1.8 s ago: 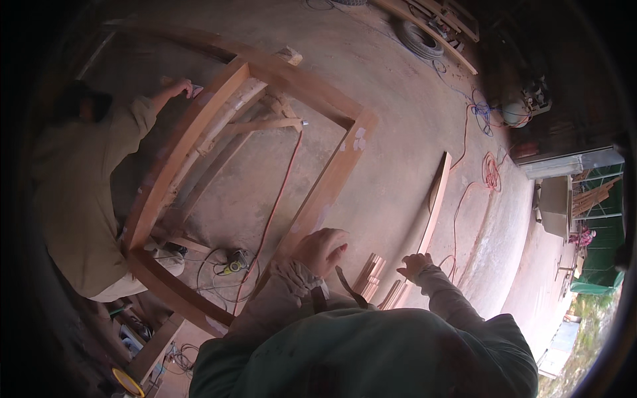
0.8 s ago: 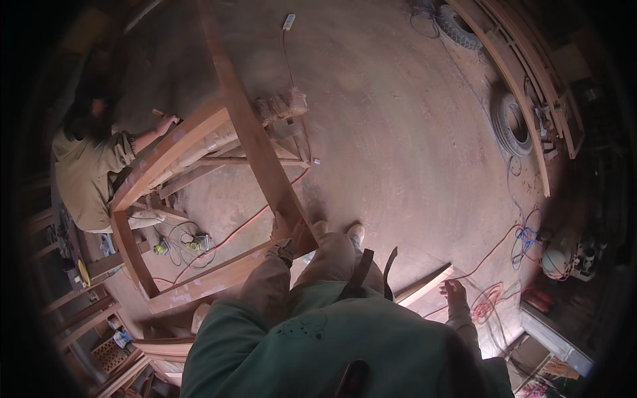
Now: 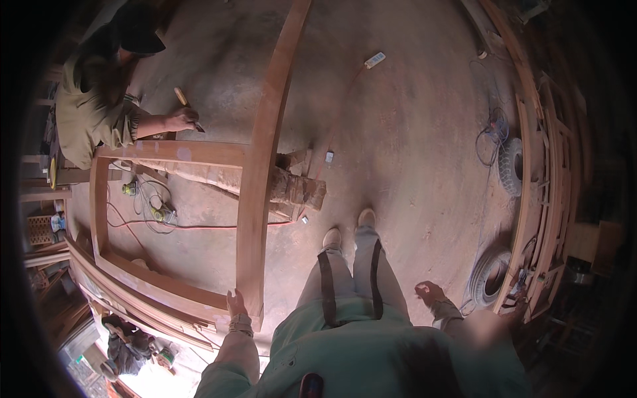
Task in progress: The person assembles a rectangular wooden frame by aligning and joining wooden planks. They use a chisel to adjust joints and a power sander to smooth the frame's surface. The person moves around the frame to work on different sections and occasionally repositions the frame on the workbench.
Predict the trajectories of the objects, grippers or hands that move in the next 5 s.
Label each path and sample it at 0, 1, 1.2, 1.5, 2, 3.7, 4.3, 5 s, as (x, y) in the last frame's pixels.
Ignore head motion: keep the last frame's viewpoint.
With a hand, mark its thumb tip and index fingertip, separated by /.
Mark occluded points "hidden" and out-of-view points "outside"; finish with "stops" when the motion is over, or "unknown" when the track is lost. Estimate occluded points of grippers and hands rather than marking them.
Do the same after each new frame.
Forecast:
left hand: (237, 291)/(228, 289) (240, 220)/(236, 226) (240, 221)/(236, 227) (239, 224)/(237, 230) (237, 227)/(240, 234) (262, 138)/(250, 148) (427, 210)/(424, 213) (500, 114)/(495, 116)
right hand: (415, 288)/(417, 286) (283, 136)/(267, 120) (316, 39)/(321, 25) (278, 119)/(263, 103) (262, 95)/(261, 87) (314, 12)/(310, 10) (408, 64)/(409, 65) (333, 63)/(332, 66)

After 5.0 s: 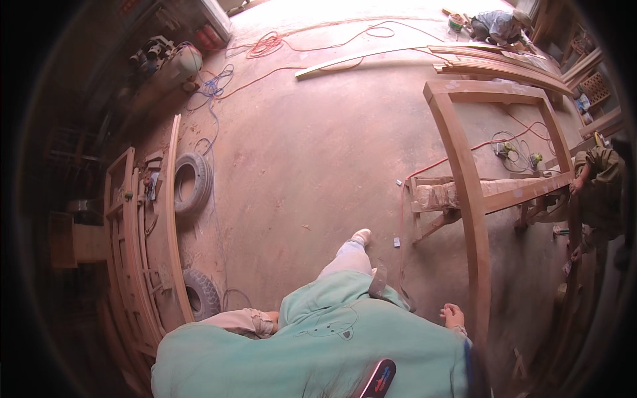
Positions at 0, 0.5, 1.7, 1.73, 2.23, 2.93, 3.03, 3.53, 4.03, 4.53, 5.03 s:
red air blow gun with long nozzle and blue hose: (233, 332) (233, 332) (233, 332) (233, 332) (233, 332) (239, 332) (242, 333) (234, 378) outside outside outside
left hand: (288, 336)/(289, 333) (286, 352)/(288, 346) (344, 384)/(344, 382) (337, 386)/(337, 384) (340, 388)/(347, 385) (271, 376)/(277, 373) (270, 374)/(276, 371) (256, 383)/(263, 390) outside (343, 392)/(354, 393) (349, 312)/(354, 306)
right hand: (446, 309)/(445, 307) (426, 271)/(428, 271) (271, 301)/(272, 296) (266, 307)/(268, 302) (239, 319)/(237, 316) (248, 323)/(243, 319) (251, 325)/(246, 319) (229, 358)/(237, 356) outside outside outside

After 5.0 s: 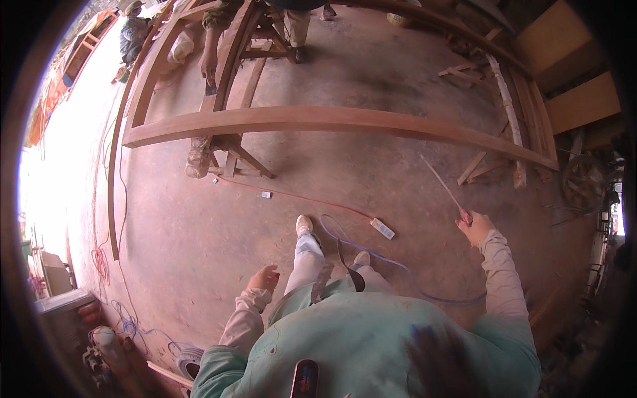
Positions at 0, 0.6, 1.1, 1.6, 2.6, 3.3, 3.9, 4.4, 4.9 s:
red air blow gun with long nozzle and blue hose: (465, 216) (378, 153) (392, 153) (297, 137) (265, 111) (371, 137) (359, 171) (468, 168) (478, 175)
left hand: (275, 275)/(273, 267) (236, 217)/(235, 209) (241, 184)/(242, 177) (225, 146)/(232, 149) (216, 180)/(217, 185) (212, 183)/(216, 185) (213, 173)/(215, 176) (242, 150)/(246, 151) (295, 117)/(299, 120)
right hand: (457, 221)/(464, 217) (373, 163)/(391, 165) (384, 162)/(397, 163) (301, 147)/(318, 150) (265, 115)/(274, 118) (355, 140)/(370, 144) (368, 175)/(376, 181) (455, 170)/(455, 183) (477, 178)/(478, 185)

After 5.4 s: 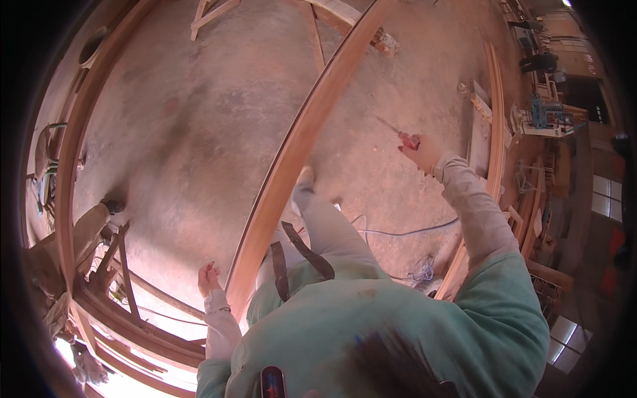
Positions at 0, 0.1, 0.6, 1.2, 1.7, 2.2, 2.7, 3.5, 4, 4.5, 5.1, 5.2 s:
red air blow gun with long nozzle and blue hose: (408, 140) (405, 151) (425, 118) (432, 82) (439, 23) (443, 21) (445, 5) (449, 28) (450, 40) (453, 50) (448, 74) (439, 65)
left hand: (209, 269)/(210, 263) (216, 254)/(214, 248) (289, 177)/(274, 164) (277, 150)/(264, 143) (269, 160)/(258, 159) (321, 97)/(309, 96) (332, 92)/(319, 92) (351, 64)/(343, 66) (356, 69)/(351, 72) (362, 94)/(373, 104) (377, 141)/(366, 135) (367, 152)/(357, 147)
right hand: (396, 156)/(403, 158) (397, 162)/(403, 159) (424, 115)/(424, 116) (432, 77)/(434, 78) (435, 27)/(440, 35) (444, 17)/(444, 22) (442, 6)/(445, 12) (448, 26)/(449, 29) (452, 40)/(452, 40) (457, 50)/(454, 51) (449, 75)/(445, 75) (440, 69)/(435, 70)

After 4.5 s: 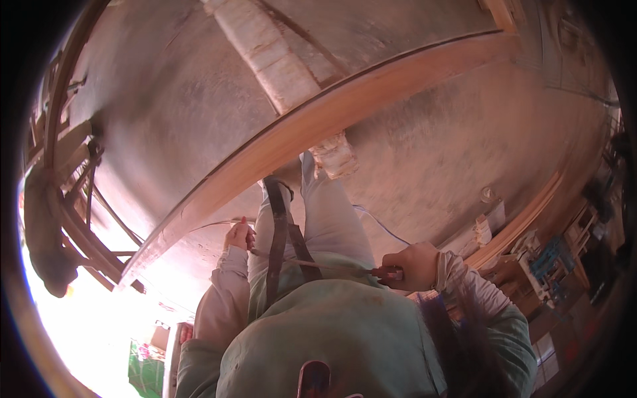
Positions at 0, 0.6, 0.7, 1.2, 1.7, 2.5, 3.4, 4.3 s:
red air blow gun with long nozzle and blue hose: (387, 273) (340, 285) (339, 271) (200, 276) (244, 277) (219, 293) (229, 268) (194, 364)
left hand: (242, 217)/(250, 232) (240, 258)/(234, 247) (225, 260)/(221, 251) (231, 278)/(196, 255) (243, 291)/(238, 277) (216, 302)/(207, 294) (234, 281)/(218, 274) (203, 355)/(194, 359)
right hand: (385, 282)/(390, 271) (337, 289)/(340, 279) (331, 277)/(334, 265) (188, 294)/(183, 284) (312, 169)/(302, 180) (392, 187)/(395, 174) (384, 216)/(368, 205) (412, 190)/(412, 177)

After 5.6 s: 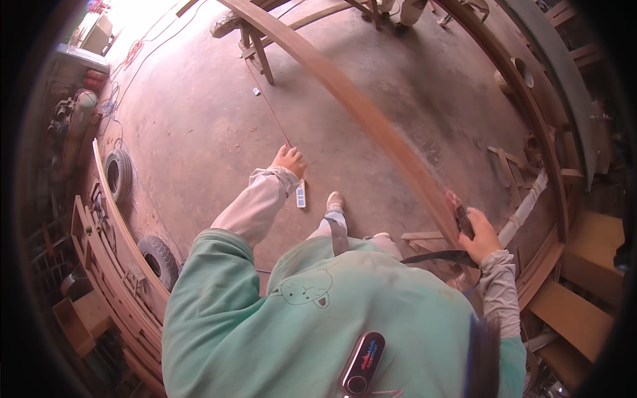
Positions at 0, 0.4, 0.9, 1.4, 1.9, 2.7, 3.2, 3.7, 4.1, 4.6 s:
red air blow gun with long nozzle and blue hose: (459, 213) (428, 235) (427, 170) (453, 129) (455, 149) (411, 148) (382, 136) (347, 88) (333, 144) hidden
left hand: (299, 176)/(300, 165) (285, 174)/(285, 172) (283, 185)/(282, 184) (275, 183)/(276, 179) (281, 128)/(283, 126) (277, 168)/(289, 154) (253, 121)/(255, 123) (226, 116)/(222, 112) (200, 118)/(201, 120) (202, 74)/(206, 74)
right hand: (459, 233)/(462, 216) (435, 248)/(436, 232) (444, 175)/(442, 158) (487, 172)/(485, 155) (469, 184)/(479, 180) (423, 158)/(432, 149) (389, 153)/(395, 145) (351, 99)/(358, 97) (324, 154)/(339, 153) (286, 202)/(299, 199)

